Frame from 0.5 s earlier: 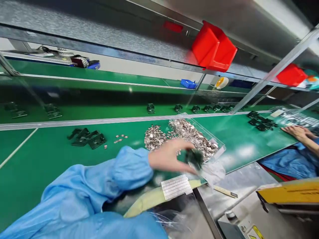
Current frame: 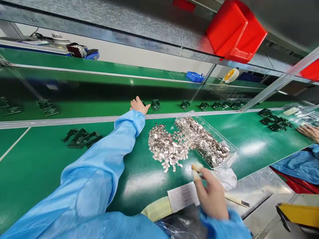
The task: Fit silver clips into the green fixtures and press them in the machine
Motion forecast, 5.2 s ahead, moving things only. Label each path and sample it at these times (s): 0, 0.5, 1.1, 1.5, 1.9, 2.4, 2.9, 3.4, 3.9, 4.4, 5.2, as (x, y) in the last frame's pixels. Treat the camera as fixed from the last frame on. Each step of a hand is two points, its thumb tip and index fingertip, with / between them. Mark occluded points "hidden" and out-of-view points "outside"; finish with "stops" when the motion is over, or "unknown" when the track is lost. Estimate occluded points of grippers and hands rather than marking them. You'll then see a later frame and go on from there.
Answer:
green plastic fixture: (168, 126) (150, 106) stops
green plastic fixture: (93, 140) (96, 135) (117, 154) (134, 169) (146, 170) (163, 173) (162, 176) (168, 185) (170, 191) (172, 193) (169, 196)
left hand: (152, 106)/(142, 99) (105, 140)/(112, 135) (140, 158)/(139, 162) (130, 183)/(135, 148) (148, 182)/(148, 162) (172, 187)/(162, 170) (171, 188)/(161, 171) (168, 193)/(166, 175) (167, 191)/(167, 179) (168, 196)/(170, 182) (168, 195)/(168, 184)
right hand: (195, 175)/(191, 169) (168, 149)/(165, 148) (167, 175)/(163, 176) (170, 182)/(165, 179) (169, 191)/(168, 186) (170, 203)/(165, 194) (172, 204)/(166, 204) (176, 197)/(173, 192) (173, 197)/(171, 193) (175, 199)/(173, 197) (173, 198)/(176, 192)

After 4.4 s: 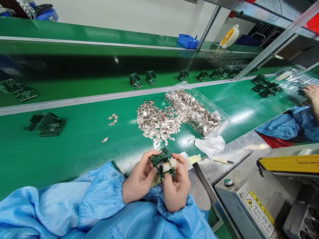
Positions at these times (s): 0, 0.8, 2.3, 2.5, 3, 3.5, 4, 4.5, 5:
green plastic fixture: (163, 164) (161, 167) (182, 160) (178, 164) (180, 159) (182, 163) (185, 169) (186, 170) (211, 206)
left hand: (159, 167)/(161, 155) (160, 167)/(160, 157) (190, 165)/(187, 154) (183, 166)/(184, 157) (185, 162)/(181, 151) (185, 164)/(181, 154) (183, 170)/(185, 160) (183, 174)/(186, 163) (220, 216)/(226, 202)
right hand: (167, 168)/(165, 167) (165, 168)/(168, 163) (184, 170)/(181, 179) (181, 175)/(176, 182) (177, 186)/(175, 182) (198, 187)/(195, 182) (188, 173)/(187, 174) (186, 171)/(188, 169) (217, 230)/(243, 201)

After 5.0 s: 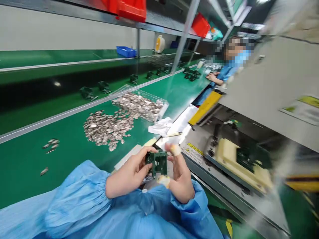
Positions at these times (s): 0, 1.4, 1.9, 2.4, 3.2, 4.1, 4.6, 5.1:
green plastic fixture: (248, 158) (176, 165) (160, 140) (66, 95) (80, 95) stops
green plastic fixture: (157, 164) (246, 157) stops
green plastic fixture: outside outside outside outside outside (52, 152) (113, 145) (117, 150)
left hand: (154, 164)/(158, 154) (178, 172)/(183, 155) (150, 151)/(158, 132) (72, 95)/(56, 87) outside (51, 157)/(40, 147) (119, 151)/(108, 143) (118, 155)/(108, 143)

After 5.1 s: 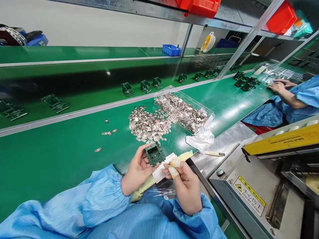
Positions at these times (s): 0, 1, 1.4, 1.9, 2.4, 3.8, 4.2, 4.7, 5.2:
green plastic fixture: (155, 154) (161, 163) (160, 164) (157, 167) (159, 167) (177, 161) (181, 167) (182, 172) hidden
left hand: (160, 164)/(152, 147) (160, 168)/(157, 153) (157, 164)/(157, 154) (160, 168)/(156, 157) (163, 169)/(157, 159) (177, 162)/(174, 152) (179, 169)/(178, 158) (182, 175)/(182, 164) outside
right hand: (171, 169)/(167, 165) (163, 169)/(161, 164) (161, 168)/(162, 165) (159, 166)/(163, 165) (187, 177)/(187, 172) (191, 181)/(186, 177) (182, 170)/(181, 169) (188, 181)/(197, 163) unknown

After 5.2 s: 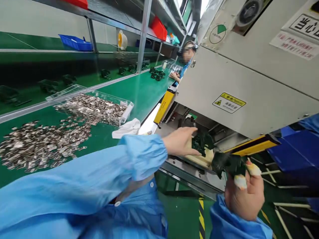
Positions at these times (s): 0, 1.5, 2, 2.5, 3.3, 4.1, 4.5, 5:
green plastic fixture: (202, 141) (147, 151) (45, 86) outside stops
green plastic fixture: hidden hidden hidden hidden hidden (61, 177) (62, 183) (67, 189)
left hand: (197, 155)/(197, 131) (137, 164)/(146, 147) (8, 97)/(9, 78) outside unknown

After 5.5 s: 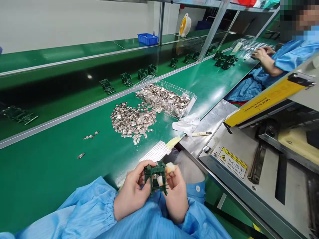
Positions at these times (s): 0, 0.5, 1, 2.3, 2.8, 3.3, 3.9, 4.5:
green plastic fixture: hidden hidden outside outside outside outside (301, 171) (209, 174)
green plastic fixture: (156, 177) (162, 143) (165, 143) (164, 151) (167, 157) (241, 202) outside outside
left hand: (156, 181)/(157, 168) (166, 144)/(160, 135) (163, 146)/(161, 136) (161, 154)/(162, 144) (164, 159)/(166, 149) (230, 195)/(242, 171) outside (218, 197)/(219, 169)
right hand: (157, 178)/(164, 173) (165, 153)/(166, 162) (165, 158)/(167, 166) (166, 155)/(165, 154) (166, 156)/(172, 153) (237, 224)/(246, 182) outside unknown

